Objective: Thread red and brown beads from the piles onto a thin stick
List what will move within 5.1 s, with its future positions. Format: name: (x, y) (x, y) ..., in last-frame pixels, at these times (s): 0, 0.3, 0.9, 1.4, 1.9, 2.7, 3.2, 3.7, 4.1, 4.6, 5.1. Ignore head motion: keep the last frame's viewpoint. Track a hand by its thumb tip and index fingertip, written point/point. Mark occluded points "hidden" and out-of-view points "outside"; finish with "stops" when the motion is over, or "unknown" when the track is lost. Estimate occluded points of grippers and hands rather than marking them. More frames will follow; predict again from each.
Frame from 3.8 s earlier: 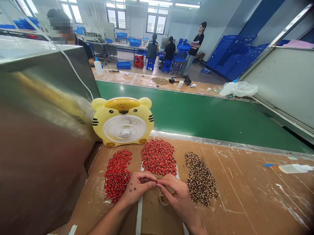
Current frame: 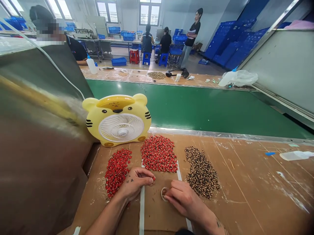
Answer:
thin wooden stick: (164, 193) (165, 194) (162, 181) (162, 182) (165, 191) (166, 195) (166, 195) (166, 195) (166, 195) hidden hidden
small brown bead: hidden hidden hidden hidden hidden hidden (184, 161) (159, 179) (157, 179) stops
right hand: (167, 191)/(172, 199) (169, 193)/(173, 200) (169, 180)/(168, 185) (168, 181)/(167, 186) (169, 186)/(175, 194) (186, 166)/(182, 166) (186, 161)/(184, 163) (159, 180)/(158, 181) (157, 181)/(156, 181) stops

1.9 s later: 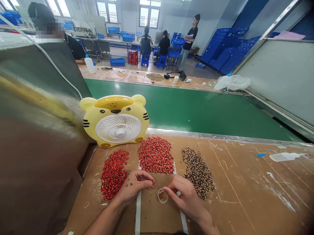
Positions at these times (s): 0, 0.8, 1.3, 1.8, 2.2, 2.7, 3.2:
small brown bead: hidden hidden (180, 162) (155, 180) (153, 180) stops
right hand: (165, 187)/(171, 195) (182, 167)/(178, 167) (182, 162)/(180, 164) (155, 181)/(154, 182) (153, 182)/(152, 182) stops

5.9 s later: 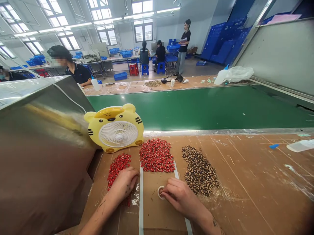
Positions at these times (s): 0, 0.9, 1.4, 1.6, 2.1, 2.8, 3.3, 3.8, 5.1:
thin wooden stick: (161, 191) (162, 191) (162, 190) (161, 182) (155, 178) (156, 178) (160, 179) (163, 192) (163, 192)
small red bead: hidden (146, 172) (150, 178) stops
left hand: (136, 176)/(140, 180) (147, 174)/(146, 172) (149, 177)/(149, 175) (150, 178)/(149, 176) (151, 180)/(151, 177) (152, 181)/(151, 179) (152, 181)/(152, 178) (151, 179)/(151, 177) (151, 178)/(152, 176)
right hand: (163, 191)/(167, 197) (164, 187)/(168, 194) (165, 187)/(169, 194) (167, 181)/(167, 186) (160, 176)/(160, 182) (160, 176)/(161, 182) (164, 177)/(166, 184) (180, 169)/(177, 169) (170, 172)/(169, 174)

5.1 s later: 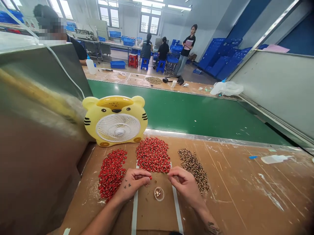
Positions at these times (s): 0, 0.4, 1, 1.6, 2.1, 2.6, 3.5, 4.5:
small red bead: (151, 178) (144, 170) (144, 170) (145, 172) (144, 172) (144, 172) (144, 176) (148, 178)
small brown bead: hidden (150, 178) (148, 173) (148, 173) (144, 172) (144, 172) (143, 177) hidden
left hand: (150, 179)/(151, 177) (145, 171)/(145, 168) (144, 170)/(144, 167) (145, 175)/(145, 172) (145, 175)/(145, 173) (144, 174)/(144, 172) (141, 181)/(145, 180) (145, 180)/(150, 181)
right hand: (170, 174)/(168, 176) (162, 177)/(159, 180) (154, 176)/(154, 182) (149, 173)/(149, 173) (147, 172)/(146, 173) (147, 173)/(145, 174) (148, 180)/(143, 179) (151, 179)/(146, 180)

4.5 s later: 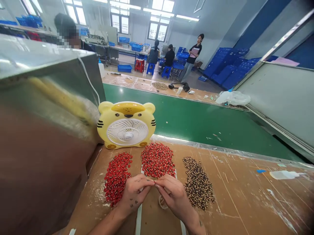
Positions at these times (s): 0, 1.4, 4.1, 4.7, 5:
left hand: (152, 185)/(157, 187) (161, 164)/(157, 149) (131, 194)/(133, 190) (132, 190)/(134, 195) (143, 185)/(146, 183)
right hand: (158, 185)/(153, 186) (162, 160)/(165, 148) (187, 195)/(178, 191) (171, 195)/(168, 193) (167, 197)/(167, 201)

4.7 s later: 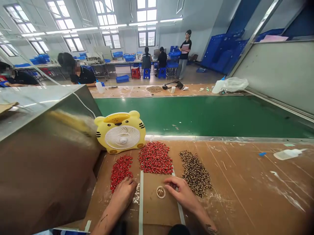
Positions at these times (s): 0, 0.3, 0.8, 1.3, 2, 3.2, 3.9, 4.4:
small red bead: hidden (141, 177) (152, 184) (152, 185) (155, 192) (154, 194) (153, 192) (156, 190)
left hand: (134, 186)/(137, 190) (140, 180)/(144, 178) (152, 183)/(151, 182) (152, 186)/(151, 183) (155, 193)/(157, 192) (153, 193)/(154, 193) (153, 191)/(154, 191) (155, 191)/(156, 191)
right hand: (166, 185)/(164, 185) (163, 188)/(164, 191) (164, 189)/(164, 194) (165, 189)/(165, 195) (166, 189)/(164, 193) (185, 172)/(181, 172) (187, 173)/(185, 175) (157, 190)/(159, 191)

